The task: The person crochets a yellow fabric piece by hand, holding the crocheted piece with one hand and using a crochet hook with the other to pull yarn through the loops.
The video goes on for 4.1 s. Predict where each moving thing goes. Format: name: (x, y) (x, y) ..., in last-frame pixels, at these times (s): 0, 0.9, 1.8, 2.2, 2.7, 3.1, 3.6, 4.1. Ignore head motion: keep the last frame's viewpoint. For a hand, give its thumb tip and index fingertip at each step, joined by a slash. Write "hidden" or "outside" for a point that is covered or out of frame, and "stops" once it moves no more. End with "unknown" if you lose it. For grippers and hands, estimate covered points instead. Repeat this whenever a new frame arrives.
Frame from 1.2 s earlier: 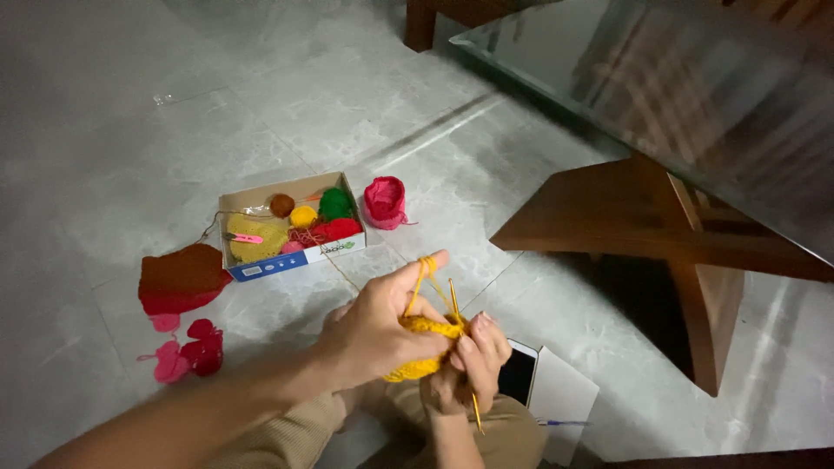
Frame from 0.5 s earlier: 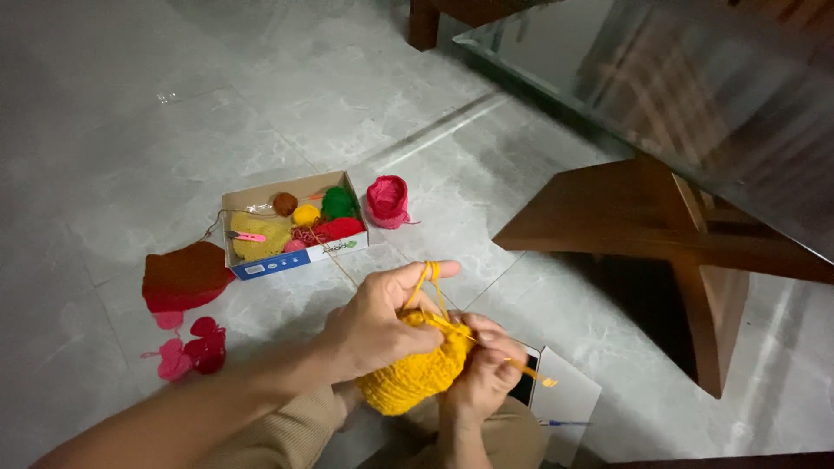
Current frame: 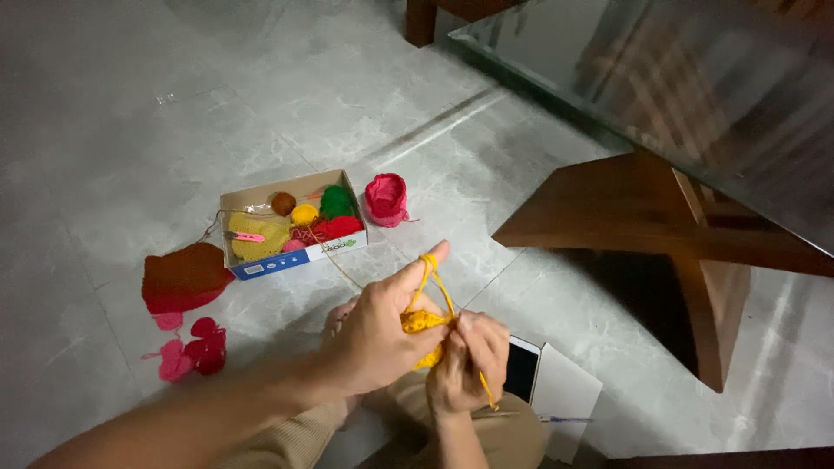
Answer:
yellow crocheted piece: (421, 339) (419, 360) (408, 377) (406, 381) (414, 369) (402, 382) (412, 371) (394, 388)
gold crochet hook: (472, 352) (482, 355) (510, 352) (514, 343) (474, 347) (486, 358) (480, 365) (515, 366)
left hand: (435, 331)/(440, 247) (438, 344)/(429, 231) (432, 355)/(431, 241) (427, 362)/(451, 255) (443, 357)/(438, 245) (436, 367)/(448, 258) (441, 357)/(436, 248) (425, 374)/(461, 277)
right hand: (453, 332)/(459, 324) (470, 348)/(470, 338) (526, 356)/(514, 344) (544, 342)/(524, 336) (470, 348)/(467, 335) (501, 375)/(487, 354) (463, 354)/(466, 344) (530, 379)/(512, 359)

